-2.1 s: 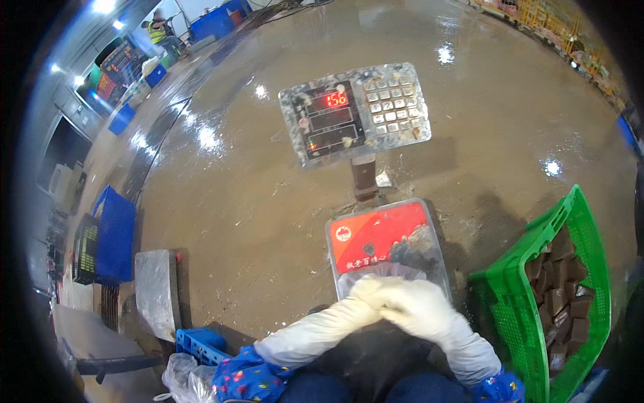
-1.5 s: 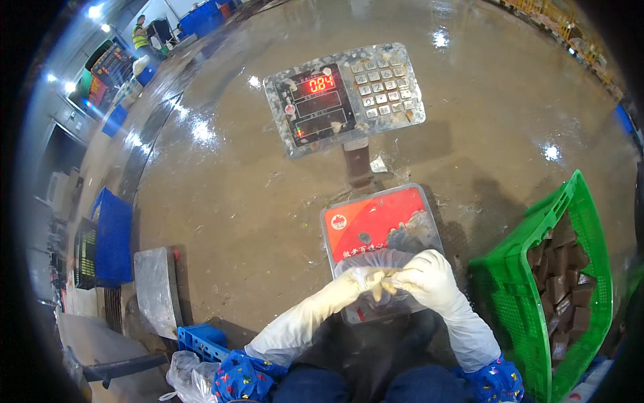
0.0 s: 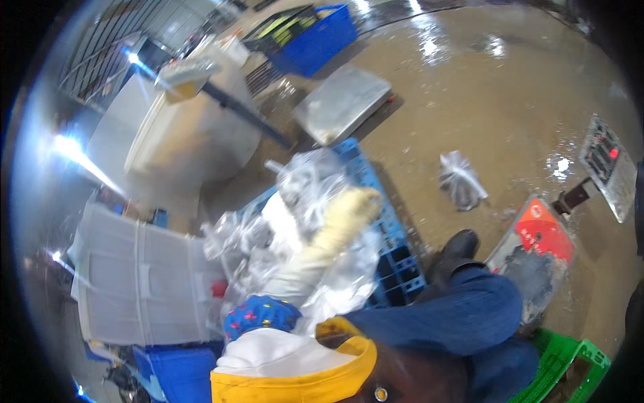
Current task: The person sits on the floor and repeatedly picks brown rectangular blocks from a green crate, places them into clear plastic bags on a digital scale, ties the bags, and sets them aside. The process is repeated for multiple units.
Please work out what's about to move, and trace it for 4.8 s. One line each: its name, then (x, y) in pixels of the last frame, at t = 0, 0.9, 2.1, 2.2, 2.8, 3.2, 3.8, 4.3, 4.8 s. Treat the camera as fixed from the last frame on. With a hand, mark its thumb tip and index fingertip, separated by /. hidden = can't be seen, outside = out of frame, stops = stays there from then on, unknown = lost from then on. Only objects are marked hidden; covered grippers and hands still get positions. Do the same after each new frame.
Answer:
large clear bag of brown blocks: (329, 199) (324, 214) stops
clear plastic bag: hidden (326, 284) (533, 294) (538, 315) (540, 383) (525, 386) (509, 369) (523, 322) (541, 316)
clear plastic outer bag: hidden hidden (321, 340) (321, 340) (399, 158) (349, 289) stops
left hand: (378, 207)/(376, 197) (327, 249)/(319, 245) (331, 276)/(339, 262) (339, 272)/(337, 262) (353, 163)/(355, 160) (294, 177)/(299, 181) (503, 357)/(524, 330) (516, 282)/(545, 255) (492, 226)/(492, 215)
right hand: (516, 371)/(521, 362) (473, 352)/(471, 340) (571, 348)/(577, 333) (570, 339)/(575, 334) (564, 400)/(562, 395) (563, 369)/(561, 361) (537, 365)/(546, 348) (532, 344)/(535, 337) (570, 379)/(556, 393)

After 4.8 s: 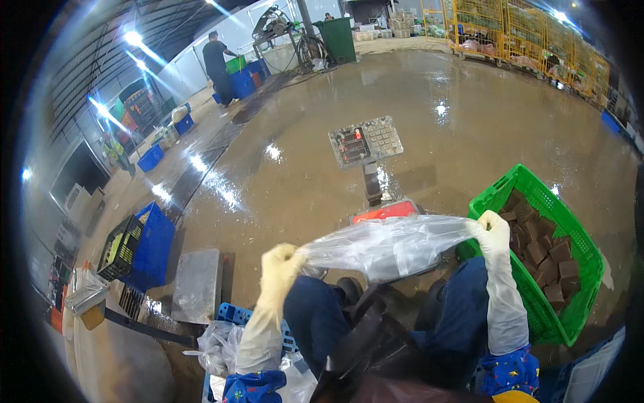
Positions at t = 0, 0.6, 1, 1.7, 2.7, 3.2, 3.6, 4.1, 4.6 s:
clear plastic bag: (387, 247) (380, 217) (406, 260) (414, 217) (401, 242) (383, 246) (393, 247) (400, 238) (389, 251)
brown rectangular block: hidden hidden (571, 252) (529, 214) (378, 243) (378, 243) (378, 243) (378, 243) (373, 245)
brown rectangular block: hidden hidden hidden (521, 206) (517, 216) (396, 242) stops
brown rectangular block: hidden hidden hidden hidden hidden (520, 204) (525, 212) (522, 208) (379, 236)
left hand: (310, 256)/(307, 252) (374, 241)/(365, 226) (387, 243)/(381, 247) (400, 188)/(402, 192) (381, 209)/(376, 212) (368, 214)/(369, 212) (363, 224)/(365, 219) (367, 211)/(368, 212) (361, 235)/(357, 231)
right hand: (467, 222)/(478, 235) (423, 190)/(427, 215) (445, 239)/(444, 227) (537, 224)/(539, 217) (517, 219)/(520, 218) (403, 246)/(401, 241) (514, 219)/(513, 213) (527, 214)/(529, 199) (417, 242)/(415, 236)

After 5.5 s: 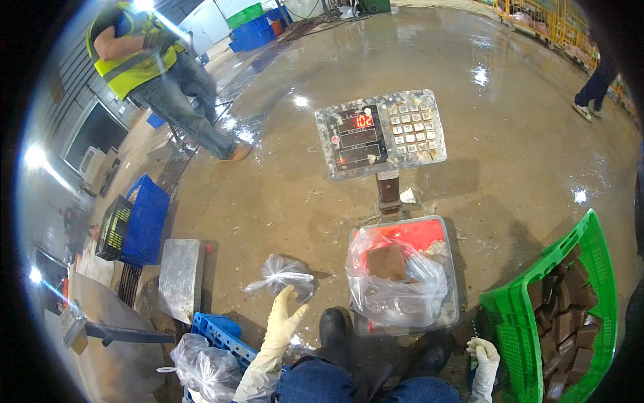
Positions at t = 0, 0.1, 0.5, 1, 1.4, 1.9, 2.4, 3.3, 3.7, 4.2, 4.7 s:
clear plastic bag: (397, 280) (397, 280) (395, 284) (396, 303) (377, 299) (381, 303) (359, 304) (398, 299) (385, 292) (401, 291) (395, 301)
brown rectangular block: (386, 263) (386, 263) (386, 263) (370, 294) hidden hidden hidden hidden hidden hidden hidden
left hand: (307, 309)/(289, 288) (307, 308)/(289, 286) (359, 258)/(335, 243) (333, 291)/(350, 281) (404, 322)/(404, 267) (410, 300)/(414, 280) (390, 309)/(399, 305) (398, 317)/(399, 314) (408, 307)/(408, 294) (398, 311)/(406, 304) (346, 321)/(344, 312)
right hand: (478, 346)/(475, 341) (477, 345)/(473, 340) (429, 284)/(453, 256) (471, 292)/(487, 248) (400, 298)/(387, 251) (414, 289)/(391, 260) (352, 327)/(328, 318) (428, 294)/(430, 290) (420, 299)/(406, 288) (418, 292)/(409, 281) (444, 289)/(443, 284)

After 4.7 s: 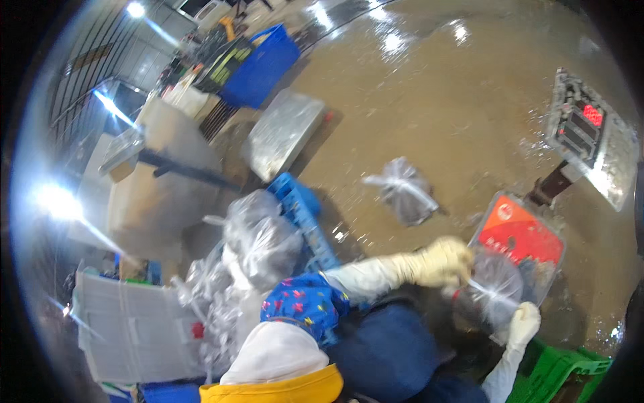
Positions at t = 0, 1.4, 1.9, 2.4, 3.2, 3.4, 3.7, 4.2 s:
clear plastic bag: (493, 287) (500, 300) (500, 300) (500, 300) (508, 327) (517, 296) (507, 285) (499, 271)
clear plastic outer bag: (245, 312) (516, 227) (530, 254) (540, 255) (552, 267) (529, 268) (511, 277) (497, 264)
left hand: (447, 276)/(452, 265) (456, 256)/(457, 247) (468, 216)/(466, 204) (512, 220)/(511, 205) (481, 277)/(490, 279) (426, 309)/(433, 310) (498, 255)/(510, 255) (439, 332)/(446, 332)
right hand: (522, 307)/(525, 302) (547, 279)/(559, 271) (571, 284)/(568, 299) (573, 270)/(579, 262) (525, 311)/(533, 319) (536, 287)/(544, 304) (517, 281)/(526, 274) (401, 199)/(407, 196)

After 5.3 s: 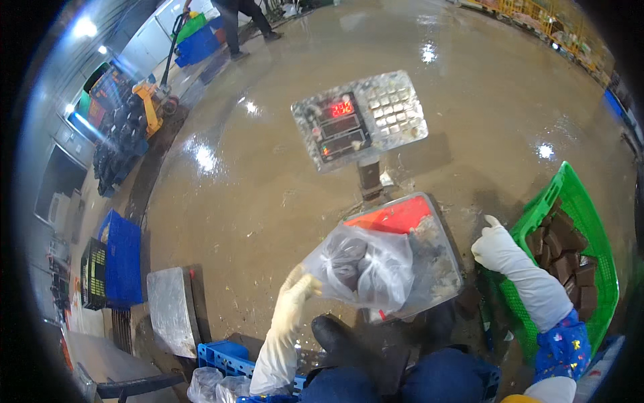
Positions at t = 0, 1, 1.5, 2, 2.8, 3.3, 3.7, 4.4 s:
clear plastic outer bag: (364, 267) (420, 281) (412, 281) (396, 282) (399, 276) (403, 269) (412, 274) (404, 272)
left hand: (310, 276)/(309, 264) (396, 265)/(379, 234) (405, 268)/(408, 258) (421, 285)/(424, 287) (411, 302)/(407, 301) (422, 273)/(420, 274) (421, 284)/(415, 247) (409, 283)/(415, 275)
right hand: (477, 254)/(483, 256) (428, 262)/(424, 253) (429, 268)/(436, 262) (412, 275)/(413, 267) (437, 286)/(446, 283) (425, 274)/(421, 262) (433, 274)/(434, 271) (426, 271)/(419, 262)

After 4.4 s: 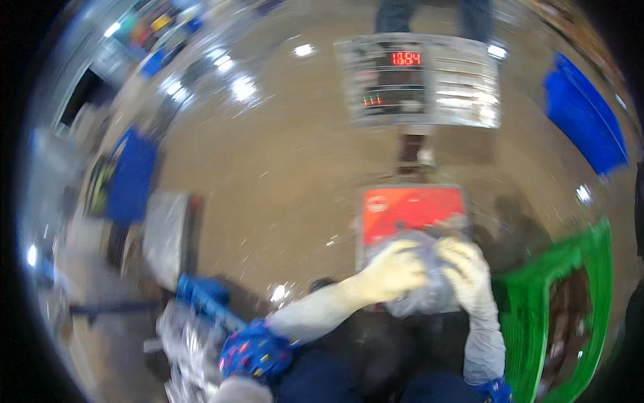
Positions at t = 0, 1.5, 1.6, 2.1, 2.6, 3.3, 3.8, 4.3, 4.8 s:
clear plastic outer bag: (418, 274) (180, 375) (178, 373) (169, 384) (169, 384) (169, 384) (169, 384) (169, 384) hidden
clear plastic bag: hidden (268, 397) (268, 397) (261, 399) hidden (482, 347) (394, 390) (365, 362) (341, 372)
left hand: (414, 283)/(424, 277) (179, 380)/(179, 380) (182, 383)/(176, 382) (221, 390)/(214, 384) unknown
right hand: (438, 278)/(435, 264) (465, 346)/(459, 328) (481, 341)/(476, 322) (465, 365)/(461, 347) outside outside outside/(456, 395) outside outside

